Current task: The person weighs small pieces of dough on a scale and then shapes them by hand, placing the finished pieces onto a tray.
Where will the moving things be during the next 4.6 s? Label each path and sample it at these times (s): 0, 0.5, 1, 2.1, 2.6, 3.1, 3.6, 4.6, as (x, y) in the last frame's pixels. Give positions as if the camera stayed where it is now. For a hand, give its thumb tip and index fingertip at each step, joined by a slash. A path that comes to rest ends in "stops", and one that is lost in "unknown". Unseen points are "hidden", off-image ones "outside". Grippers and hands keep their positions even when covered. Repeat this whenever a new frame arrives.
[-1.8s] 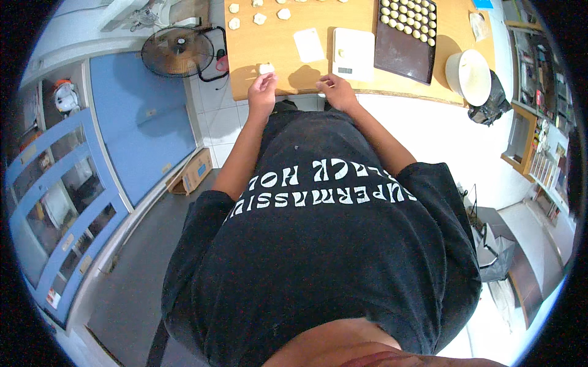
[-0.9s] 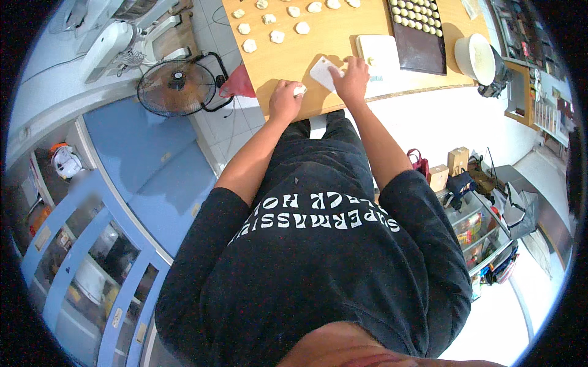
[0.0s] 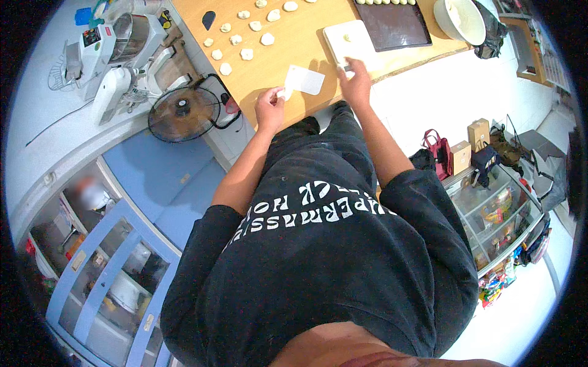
white plastic dough scraper: (305, 80) (304, 74) (300, 92) (293, 92) (331, 78) (353, 38) (372, 19) (385, 17)
larger lump of dough: (283, 94) (286, 96) (287, 95) hidden (295, 91) (285, 99) stops
left hand: (283, 97)/(282, 89) (290, 100)/(287, 92) (287, 102)/(292, 96) (289, 101)/(288, 99) (298, 92)/(293, 84) (307, 62)/(302, 57) (331, 48)/(330, 49) (346, 41)/(344, 35)
right hand: (339, 70)/(344, 58) (316, 82)/(316, 69) (307, 100)/(310, 95) (303, 101)/(304, 97) (331, 83)/(333, 77) (346, 46)/(345, 43) (372, 22)/(367, 19) (389, 18)/(383, 15)

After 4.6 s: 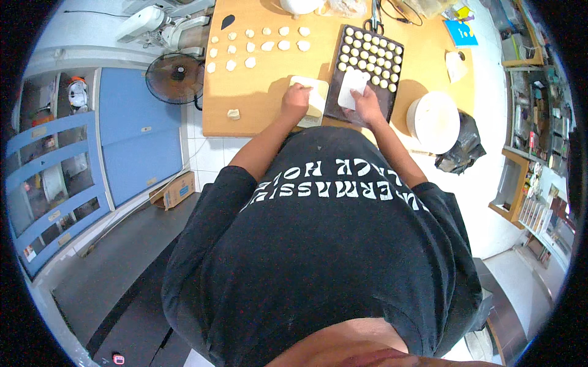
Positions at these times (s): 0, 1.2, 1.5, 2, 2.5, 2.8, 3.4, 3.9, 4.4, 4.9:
white plastic dough scraper: (352, 88) (349, 101) stops
small piece of dough: hidden (317, 85) (312, 85) (270, 81) (235, 91) (212, 96) (204, 95) (203, 99) (203, 89) (210, 75)
left hand: (307, 93)/(310, 88) (309, 81)/(303, 60) (305, 82)/(302, 61) (261, 83)/(261, 80) (225, 94)/(230, 90) (203, 96)/(208, 81) (196, 97)/(199, 85) (197, 106)/(194, 92) (200, 96)/(200, 88) (200, 81)/(208, 79)
right hand: (353, 90)/(353, 86) (324, 87)/(324, 78) (315, 89)/(317, 81) (272, 89)/(273, 81) (233, 94)/(241, 76) (208, 100)/(211, 82) (197, 101)/(199, 98) (208, 93)/(204, 99) (201, 91)/(207, 86) (209, 80)/(213, 75)

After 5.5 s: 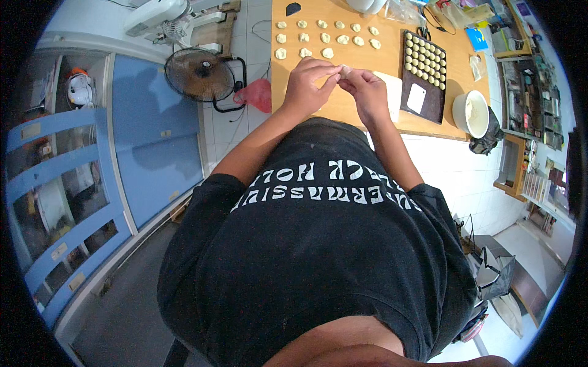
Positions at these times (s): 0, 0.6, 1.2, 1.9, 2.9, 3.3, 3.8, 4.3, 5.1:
small piece of dough: (345, 71) (384, 80) (420, 89) (411, 89) (421, 88) (414, 86) stops
left hand: (335, 76)/(337, 68) (382, 85)/(380, 75) (416, 96)/(397, 70) (413, 93)/(404, 75) (420, 89)/(417, 84) (412, 86)/(407, 82) stops
right hand: (349, 70)/(343, 72) (390, 82)/(387, 75) (423, 93)/(419, 77) (415, 87)/(410, 87) (425, 91)/(421, 88) (424, 89)/(417, 88) (423, 91)/(421, 88) (423, 92)/(419, 86) (425, 83)/(420, 87)

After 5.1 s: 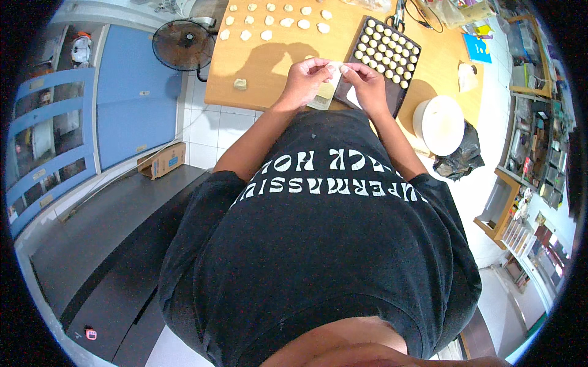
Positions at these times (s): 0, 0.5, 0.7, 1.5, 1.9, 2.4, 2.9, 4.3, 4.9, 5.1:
larger lump of dough: (240, 83) (240, 83) (240, 83) (240, 83) (240, 83) (240, 83) (240, 83) (240, 83) (247, 86) (252, 84)
small piece of dough: (336, 69) (341, 70) (340, 70) (336, 69) (339, 73) (336, 68) (336, 69) hidden (316, 71) (316, 71)
left hand: (331, 69)/(333, 66) (333, 72)/(338, 70) (334, 73)/(335, 67) (330, 70)/(310, 38) (335, 73)/(310, 41) (326, 67)/(309, 45) (334, 68)/(320, 44) (263, 86)/(260, 79) (247, 92)/(251, 82) (253, 89)/(256, 81)
right hand: (346, 67)/(342, 72) (350, 68)/(343, 70) (351, 68)/(345, 70) (340, 71)/(340, 71) (343, 69)/(342, 70) (338, 73)/(340, 66) (343, 67)/(334, 68) (318, 74)/(320, 74) (301, 105)/(310, 103) (291, 118)/(298, 117)

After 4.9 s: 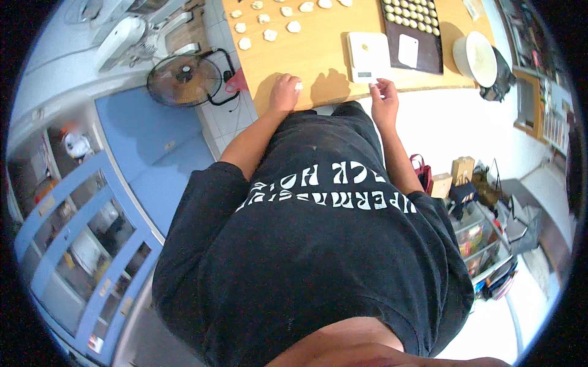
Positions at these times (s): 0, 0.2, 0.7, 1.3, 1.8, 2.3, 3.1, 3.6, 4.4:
white plastic dough scraper: (408, 50) (408, 50) (408, 50) (406, 49) (413, 48) (360, 63) (323, 74) (326, 77) (389, 104)
larger lump of dough: (298, 86) (308, 81) (321, 81) (347, 81) (338, 85) (316, 75) (315, 75) (304, 82) hidden
left hand: (299, 92)/(300, 80) (312, 86)/(311, 77) (327, 84)/(322, 77) (351, 83)/(345, 82) (340, 84)/(334, 82) (317, 76)/(316, 72) (314, 75)/(316, 74) (306, 83)/(301, 72) (327, 73)/(325, 72)
right hand: (372, 85)/(377, 81) (363, 101)/(367, 98) (381, 83)/(386, 85) (395, 55)/(417, 58) (407, 53)/(408, 45) (358, 71)/(361, 62) (330, 86)/(330, 79) (333, 87)/(333, 78) (386, 113)/(390, 108)

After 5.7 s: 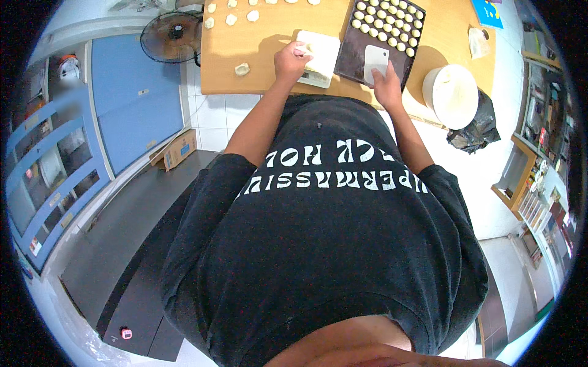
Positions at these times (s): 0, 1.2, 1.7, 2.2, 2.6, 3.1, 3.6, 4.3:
white plastic dough scraper: (376, 63) (329, 66) (272, 74) (271, 65) (267, 53) stops
larger lump of dough: (242, 69) (242, 69) (251, 65) (252, 63) (246, 63) (246, 63) (246, 63) hidden
small piece of dough: (306, 49) (307, 46) (307, 46) (307, 46) (307, 46) (317, 43) (280, 55) (225, 56)
left hand: (310, 57)/(305, 47) (248, 71)/(241, 57) (254, 69)/(257, 62) (258, 62)/(259, 50) (239, 67)/(236, 47) (264, 65)/(261, 53) (268, 62)/(270, 61) (230, 54)/(236, 57)
right hand: (375, 70)/(378, 61) (326, 76)/(332, 67) (272, 81)/(278, 77) (269, 74)/(279, 63) (317, 65)/(331, 61) (312, 53)/(318, 48) (282, 64)/(294, 30) (235, 57)/(244, 38)

